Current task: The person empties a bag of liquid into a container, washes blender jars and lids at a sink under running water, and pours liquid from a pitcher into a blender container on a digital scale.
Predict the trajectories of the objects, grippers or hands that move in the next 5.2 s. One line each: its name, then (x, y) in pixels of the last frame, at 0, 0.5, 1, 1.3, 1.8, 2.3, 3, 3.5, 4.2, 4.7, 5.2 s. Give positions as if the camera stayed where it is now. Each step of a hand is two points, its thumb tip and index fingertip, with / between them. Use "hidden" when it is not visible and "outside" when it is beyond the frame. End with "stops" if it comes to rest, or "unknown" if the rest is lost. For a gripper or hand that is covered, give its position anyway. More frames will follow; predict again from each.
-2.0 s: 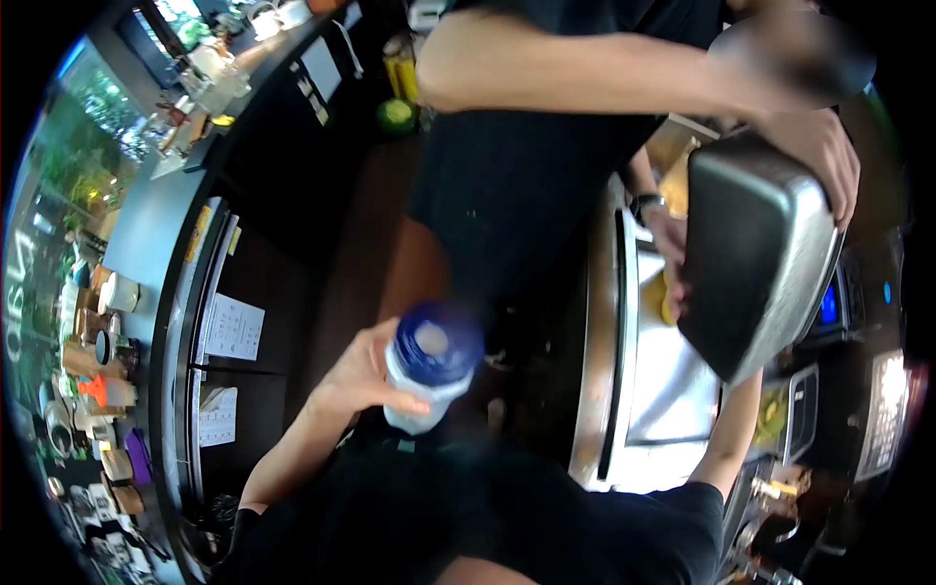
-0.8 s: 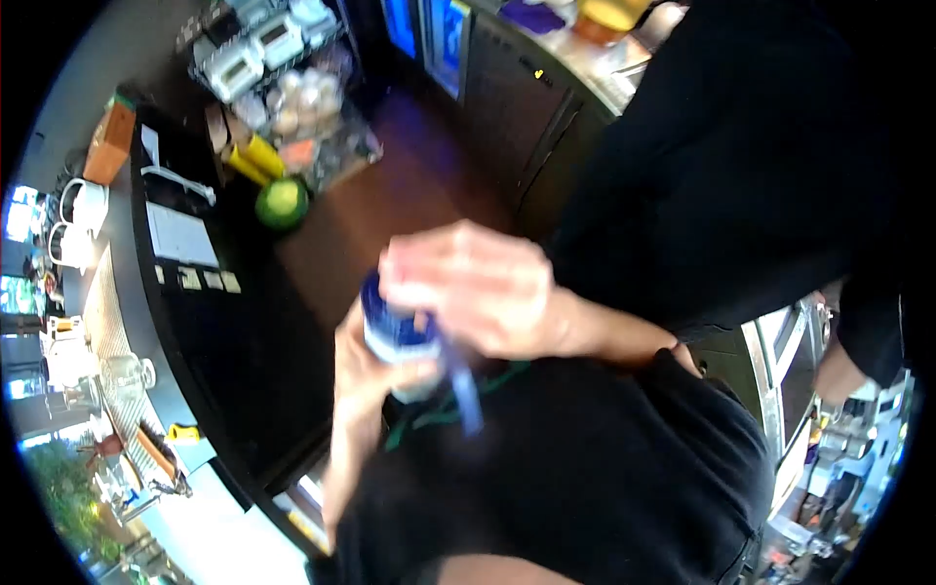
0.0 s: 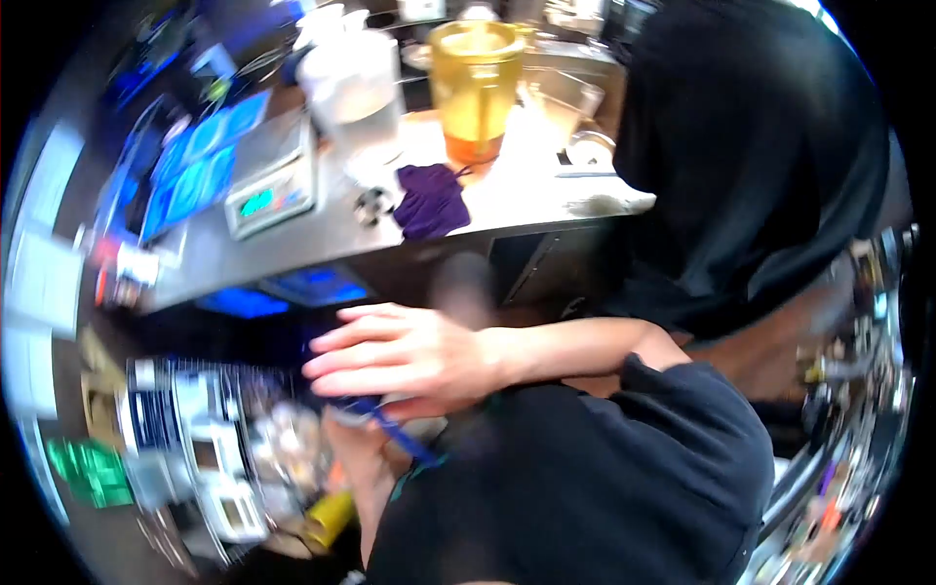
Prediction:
white bottle with blue lid: (348, 398) (158, 241) (164, 215) (169, 198) stops
clear blender jar: (556, 105) (556, 105) (556, 105) (556, 105) (556, 105) (556, 105) (561, 95) (608, 79) (599, 72) (572, 81) (578, 115)
left hand: (388, 405)/(343, 364) (147, 228)/(131, 241) (156, 217)/(136, 236) (390, 202)/(370, 180) (441, 201)/(427, 188) (469, 184)/(454, 176) (536, 99)/(535, 102) (545, 57)/(566, 68) (552, 60)/(566, 70) (544, 66)/(546, 81) (563, 108)/(574, 120)
right hand: (388, 418)/(327, 382) (385, 236)/(378, 194) (573, 166)/(607, 147) (573, 109)/(588, 114) (571, 60)/(578, 55) (571, 68)/(568, 67) (586, 85)/(588, 98) (619, 62)/(627, 73) (622, 63)/(631, 73) (613, 62)/(607, 74) (580, 75)/(577, 79)

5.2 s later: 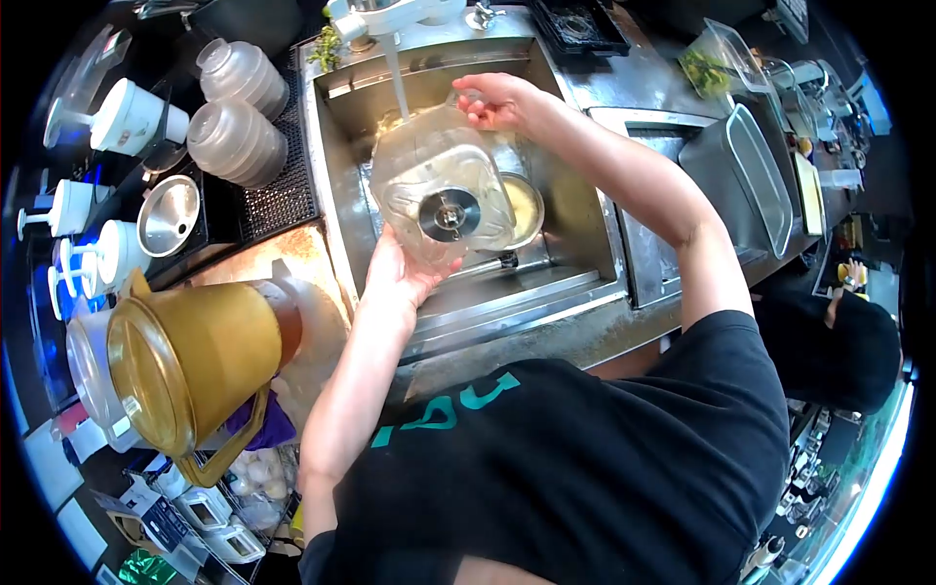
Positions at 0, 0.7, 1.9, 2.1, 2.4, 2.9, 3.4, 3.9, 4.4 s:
clear blender jar: (442, 183) (454, 117) (432, 99) (407, 99) (400, 117) (430, 145) (454, 199) (446, 137) (480, 113)
left hand: (399, 206)/(430, 207) (403, 107)/(409, 86) (373, 98)/(366, 84) (357, 113)/(346, 104) (353, 130)/(337, 128) (339, 142)/(382, 134) (388, 187)/(394, 219) (365, 164)/(402, 193) (387, 65)/(416, 67)
right hand: (455, 84)/(454, 88) (415, 202)/(398, 184) (388, 195)/(389, 173) (390, 206)/(393, 186) (390, 224)/(390, 202) (538, 69)/(532, 120) (462, 144)/(456, 159) (475, 100)/(495, 114) (523, 72)/(534, 94)

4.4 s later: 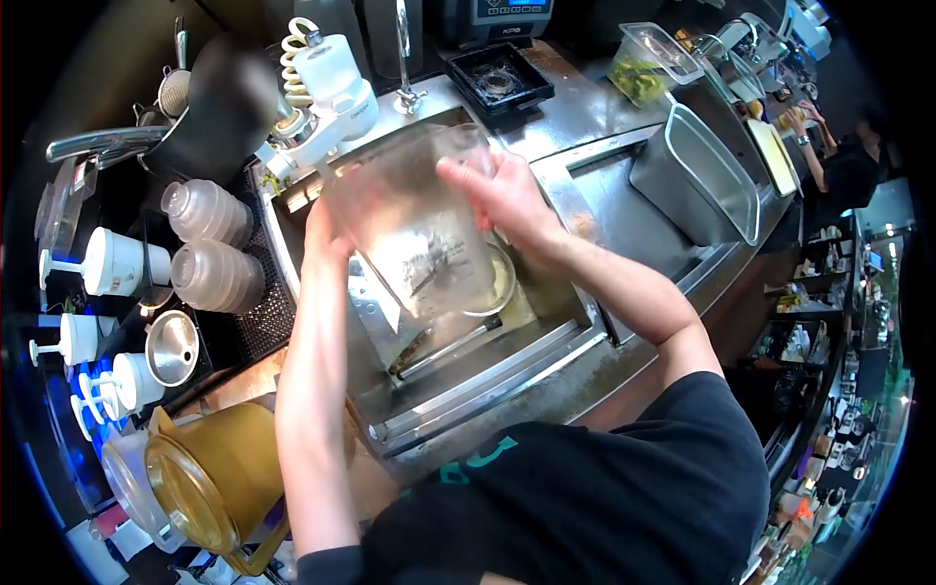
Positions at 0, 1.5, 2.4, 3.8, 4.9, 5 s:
clear blender jar: (412, 222) (643, 53) (586, 58) stops
black square blender lid: (496, 79) (491, 121) (373, 194) (391, 201) (458, 263) (467, 227)
left hand: (330, 178)/(358, 171) (465, 152)/(456, 150) (345, 203)/(346, 204) (340, 206)/(364, 218) (419, 249)/(416, 246) (457, 227)/(440, 217)
right hand: (438, 173)/(458, 187) (672, 84)/(672, 114) (469, 196)/(477, 181) (411, 162)/(419, 171) (571, 139)/(578, 146) (617, 100)/(630, 109)

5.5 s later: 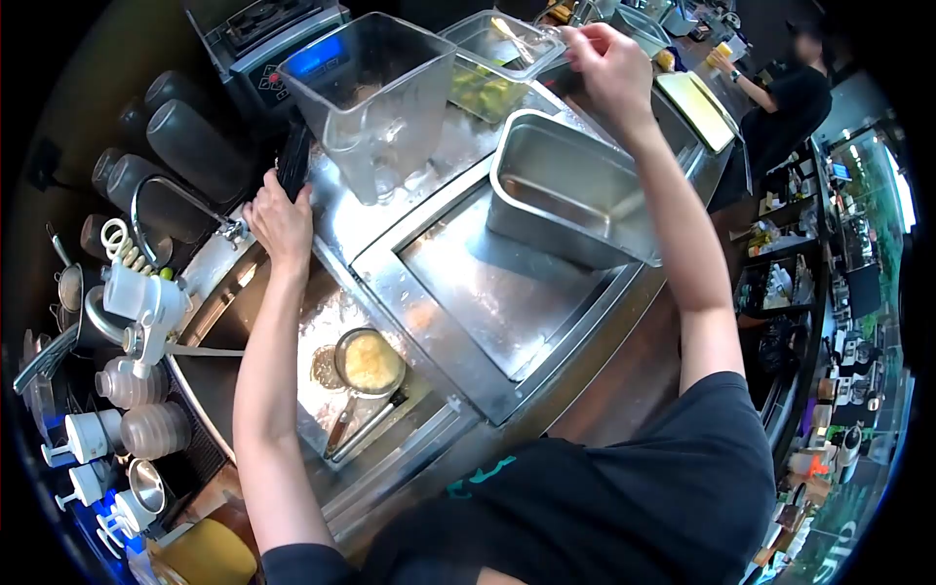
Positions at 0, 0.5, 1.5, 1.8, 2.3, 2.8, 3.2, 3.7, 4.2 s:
clear blender jar: (370, 105) (378, 102) (260, 476) (278, 453) (271, 452) (251, 451) (270, 515) outside outside
clear tub of avocado pieces: (497, 66) (493, 65) (416, 97) (411, 101) (411, 101) (416, 95) (394, 85) (170, 363) hidden
left hand: (303, 189)/(275, 173) (387, 133)/(366, 144) (336, 489)/(335, 475) (325, 468)/(322, 455) (308, 479)/(302, 457) (341, 484)/(341, 469) (391, 556)/(387, 551) outside unknown
right hand: (558, 42)/(565, 50) (533, 48)/(534, 60) (452, 64)/(468, 73) (262, 268)/(274, 248) (186, 281)/(187, 269) (459, 61)/(482, 68) (426, 37)/(432, 39) unknown

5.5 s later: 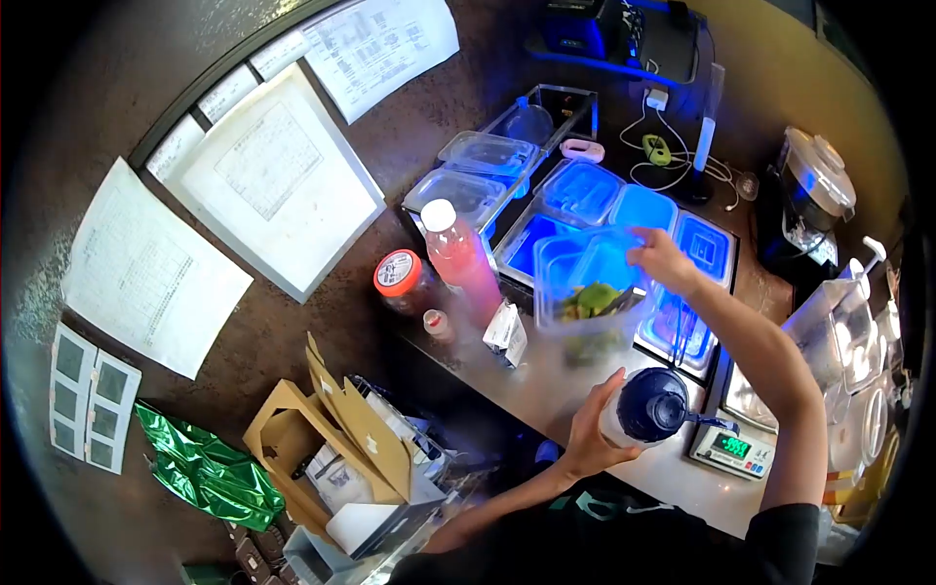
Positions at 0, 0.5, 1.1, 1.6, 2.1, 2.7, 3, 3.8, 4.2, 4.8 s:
white bottle with blue lid: (641, 409) (622, 420) (631, 417) (616, 423) (641, 431) (642, 421) stops
blue bottle cap with strap: (702, 418) (693, 437) (739, 435) (710, 428) (719, 435) (727, 428) stops
clear tub of avocado pieces: (589, 290) (562, 334) (572, 322) stops
left hand: (639, 445)/(620, 370) (631, 460)/(615, 382) (649, 449)/(636, 385) (642, 457)/(625, 390) (638, 466)/(622, 400) (572, 390)/(567, 369) (491, 351)/(469, 337) (494, 320)/(489, 319) (514, 330)/(474, 301) (511, 412)/(500, 391)
right hand: (628, 258)/(624, 232) (611, 317)/(612, 294) (770, 469)/(775, 469) (761, 467)/(769, 465) (760, 470)/(770, 473) (748, 492)/(760, 492) (715, 482)/(724, 479) (686, 441)/(689, 430) (670, 377)/(673, 366) (717, 494)/(721, 494)

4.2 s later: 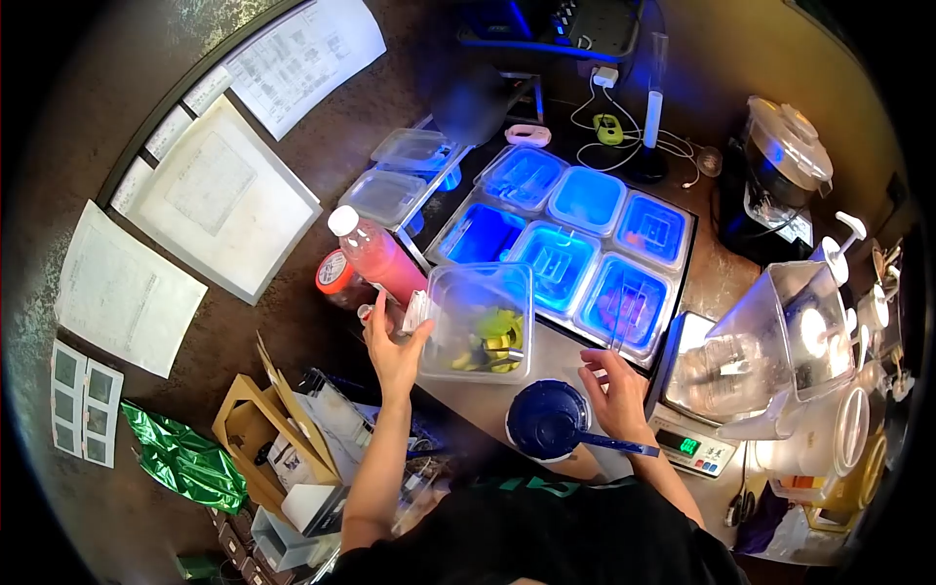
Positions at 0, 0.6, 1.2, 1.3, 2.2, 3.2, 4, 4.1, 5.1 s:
clear blender jar: (768, 347) (768, 347) (763, 380) (755, 368) (764, 381) stops
clear lidded pitcher: (819, 434) (819, 434) (819, 434) (820, 439) (862, 443) (864, 475) (868, 439) (869, 439) (774, 563)
left hand: (424, 323)/(386, 297) (370, 403)/(367, 384) (753, 441)/(739, 404) (740, 420)/(733, 388) (633, 467)/(627, 444) (607, 462)/(608, 446) stops
right hand: (587, 371)/(590, 358) (650, 496)/(656, 497) (805, 493)/(811, 479) (815, 486)/(813, 484) unknown

